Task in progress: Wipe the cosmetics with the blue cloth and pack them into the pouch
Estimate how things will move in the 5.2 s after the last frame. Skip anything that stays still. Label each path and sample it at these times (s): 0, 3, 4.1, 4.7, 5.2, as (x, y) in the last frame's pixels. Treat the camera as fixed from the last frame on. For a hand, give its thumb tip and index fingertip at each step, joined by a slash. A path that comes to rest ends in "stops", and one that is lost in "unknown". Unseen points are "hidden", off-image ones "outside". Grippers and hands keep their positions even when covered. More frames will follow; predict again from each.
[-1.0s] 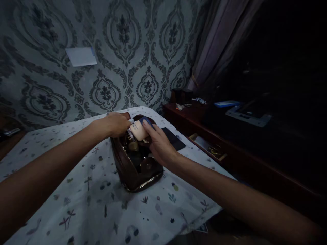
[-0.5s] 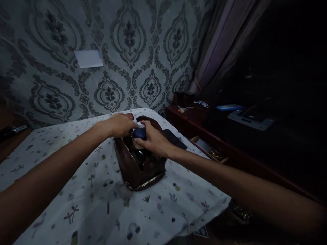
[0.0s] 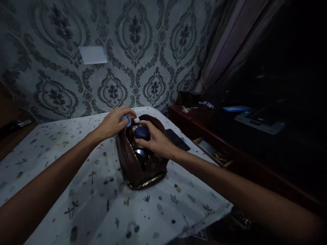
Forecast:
cream jar with blue lid: (142, 137) (151, 135) stops
blue cloth: (127, 120) (78, 149) stops
left hand: (127, 119)/(136, 117) (132, 107)/(131, 114) (135, 116)/(135, 111) (136, 115)/(136, 109) (135, 111)/(136, 108)
right hand: (136, 140)/(137, 123) (133, 119)/(126, 118) unknown

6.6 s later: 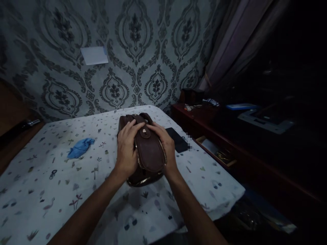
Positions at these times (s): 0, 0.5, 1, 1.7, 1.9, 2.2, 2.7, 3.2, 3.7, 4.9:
brown leather pouch: (143, 150) (142, 150) (142, 150) (141, 149) (140, 150) (139, 148) (139, 149) (139, 148) (133, 146) (138, 151)
left hand: (142, 141)/(146, 123) (142, 138)/(146, 124) (138, 136)/(143, 123) (137, 140)/(144, 126) (137, 140)/(145, 126) (141, 153)/(144, 136) (141, 156)/(144, 139) (142, 157)/(142, 140) (138, 159)/(130, 135) (127, 115)/(125, 116)
right hand: (151, 137)/(144, 126) (152, 139)/(147, 124) (139, 128)/(142, 112) (152, 137)/(146, 127) (143, 147)/(145, 129) (148, 146)/(146, 131) (144, 131)/(145, 123) (138, 128)/(141, 118) (132, 152)/(146, 127) (135, 152)/(140, 133)

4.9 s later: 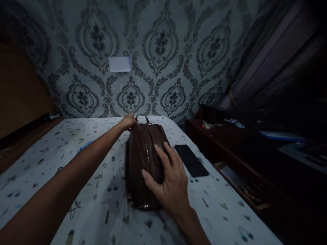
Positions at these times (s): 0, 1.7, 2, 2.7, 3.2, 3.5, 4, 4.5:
brown leather pouch: (147, 165) (145, 158) (144, 159) (150, 161) (150, 163) (148, 163) (147, 162) (149, 164)
left hand: (139, 123)/(138, 123) (154, 123)/(150, 121) (153, 122)/(151, 121) (157, 117)/(152, 116) (143, 122)/(139, 123) (140, 119)/(139, 122) (141, 117)/(140, 120) (153, 121)/(152, 121)
right hand: (146, 167)/(154, 146) (134, 177)/(152, 146) (198, 159)/(201, 152) (149, 155)/(159, 136) (148, 156)/(154, 135) (146, 158)/(149, 144) (146, 158)/(147, 146) (145, 161)/(159, 136)

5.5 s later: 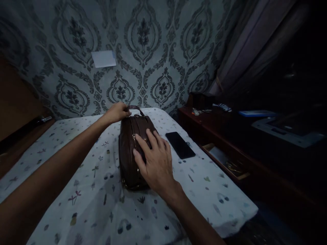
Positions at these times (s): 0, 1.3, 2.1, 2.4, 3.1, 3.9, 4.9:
brown leather pouch: (138, 151) (142, 152) (142, 147) (143, 145) (141, 152) stops
left hand: (130, 114)/(127, 116) (152, 116)/(145, 119) (148, 153)/(153, 139) (150, 152)/(154, 138) (131, 123)/(136, 121) (128, 130)/(132, 122) (129, 117)/(134, 118)
right hand: (136, 149)/(135, 135) (137, 153)/(142, 137) (161, 148)/(158, 135) (156, 154)/(154, 139) (142, 165)/(143, 150) (143, 165)/(139, 152) (142, 165)/(139, 152)

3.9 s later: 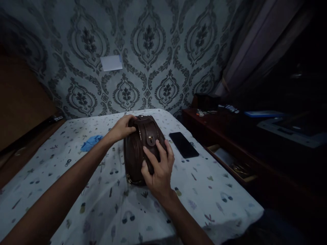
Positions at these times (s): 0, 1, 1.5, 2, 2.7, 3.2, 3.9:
left hand: (133, 128)/(138, 121) (135, 116)/(139, 117) (152, 120)/(152, 117) (159, 121)/(153, 125) (136, 122)/(137, 125) (153, 128)/(152, 125) (165, 126)/(158, 131)
right hand: (147, 160)/(143, 148) (146, 160)/(143, 147) (147, 160)/(148, 145) (146, 160)/(151, 143) (146, 160)/(144, 148) (151, 162)/(157, 144) (155, 154)/(169, 141)

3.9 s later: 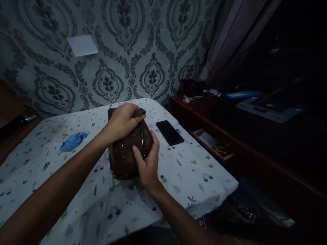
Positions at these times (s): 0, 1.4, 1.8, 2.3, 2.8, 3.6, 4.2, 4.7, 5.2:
brown leather pouch: (130, 143) (126, 141) (126, 143) (127, 142) (124, 140) (121, 140) (123, 142) (128, 142) (127, 142)
left hand: (144, 115)/(137, 121) (115, 129)/(120, 120) (113, 125)/(120, 124) (114, 116)/(118, 121) (113, 111)/(114, 118) (113, 113)/(114, 120) (115, 123)/(117, 128) (142, 116)/(135, 121) (140, 127)/(140, 129)
right hand: (136, 145)/(150, 130) (127, 151)/(121, 139) (126, 151)/(122, 140) (125, 150)/(121, 137) (122, 144)/(118, 131) (124, 152)/(120, 133) (135, 149)/(134, 136) (136, 158)/(131, 146) (136, 157)/(131, 147)

